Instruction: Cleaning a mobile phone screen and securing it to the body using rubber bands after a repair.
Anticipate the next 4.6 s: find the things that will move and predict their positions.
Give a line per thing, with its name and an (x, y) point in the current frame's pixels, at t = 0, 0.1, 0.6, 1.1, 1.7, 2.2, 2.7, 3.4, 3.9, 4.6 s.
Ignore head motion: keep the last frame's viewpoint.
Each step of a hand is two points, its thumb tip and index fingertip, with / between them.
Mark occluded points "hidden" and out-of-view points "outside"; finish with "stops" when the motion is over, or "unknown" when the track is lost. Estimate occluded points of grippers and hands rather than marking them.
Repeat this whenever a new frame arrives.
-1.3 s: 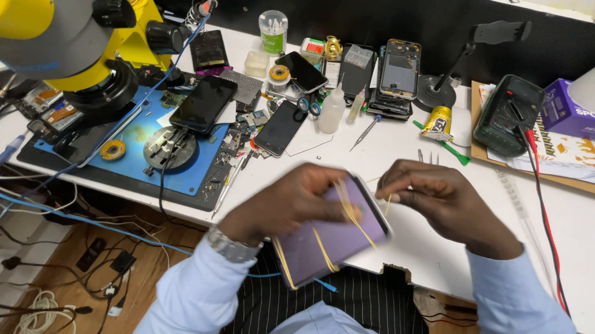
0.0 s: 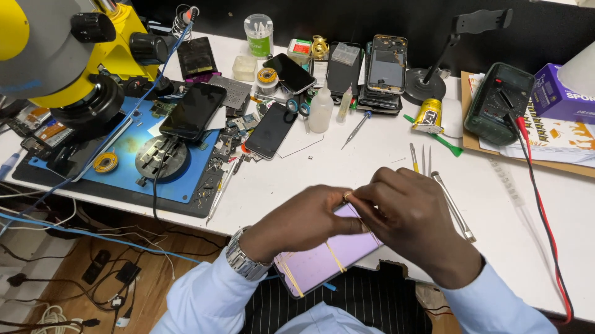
smartphone with purple screen: (324, 249) (326, 230) (335, 217) (340, 224) (344, 228) (362, 193) (372, 210) (365, 174) (346, 174) (337, 176)
blue charging cable: (327, 285) (327, 285) (327, 285) (327, 285) (327, 285) (327, 285) (327, 285) (327, 285) (327, 285) (289, 274)
yellow rubber band: (348, 198) (347, 188) (346, 165) (349, 167) (352, 168) (364, 151) (369, 157) (372, 165) (346, 170) hidden
left hand: (369, 227)/(373, 222) (359, 200)/(358, 194) (340, 170)/(351, 157) (338, 171)/(338, 155) (345, 175)/(356, 165) (349, 170)/(346, 127) (335, 165)/(343, 145) (342, 168)/(352, 147) (348, 173)/(350, 156) (349, 185)/(353, 167)
right hand: (347, 195)/(363, 199) (357, 187)/(366, 189) (374, 171)/(378, 155) (383, 173)/(381, 175) (385, 179)/(386, 186) (380, 173)/(378, 145) (385, 179)/(372, 148) (379, 180)/(395, 152) (357, 183)/(365, 163) (331, 293)/(312, 279)

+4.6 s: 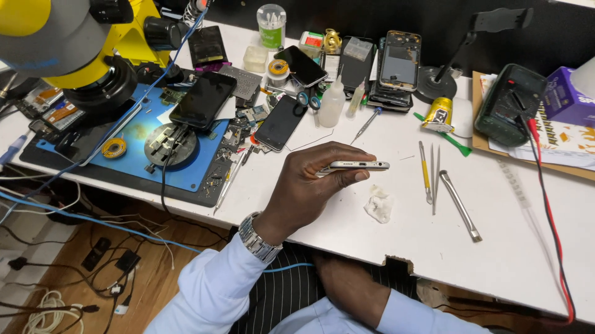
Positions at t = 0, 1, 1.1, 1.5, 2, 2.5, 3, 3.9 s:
smartphone with purple screen: (355, 168) (332, 220) (338, 205) (345, 171) (337, 168) (335, 168) (339, 167) (333, 167)
blue charging cable: (296, 265) (333, 134) (346, 127) (384, 107) (380, 103) (364, 117) (345, 117) (349, 119)
left hand: (367, 177)/(372, 159) (350, 228)/(356, 214) (355, 219)/(361, 203) (361, 183)/(365, 170) (358, 173)/(361, 157) (355, 172)/(359, 154) (357, 168)/(355, 148) (353, 164)/(353, 149)
right hand: (335, 286)/(316, 272) (367, 153)/(350, 127) (368, 156)/(359, 122) (372, 155)/(383, 135) (356, 157)/(369, 144) (358, 154)/(374, 142) (363, 151)/(374, 145) (353, 158)/(362, 140)

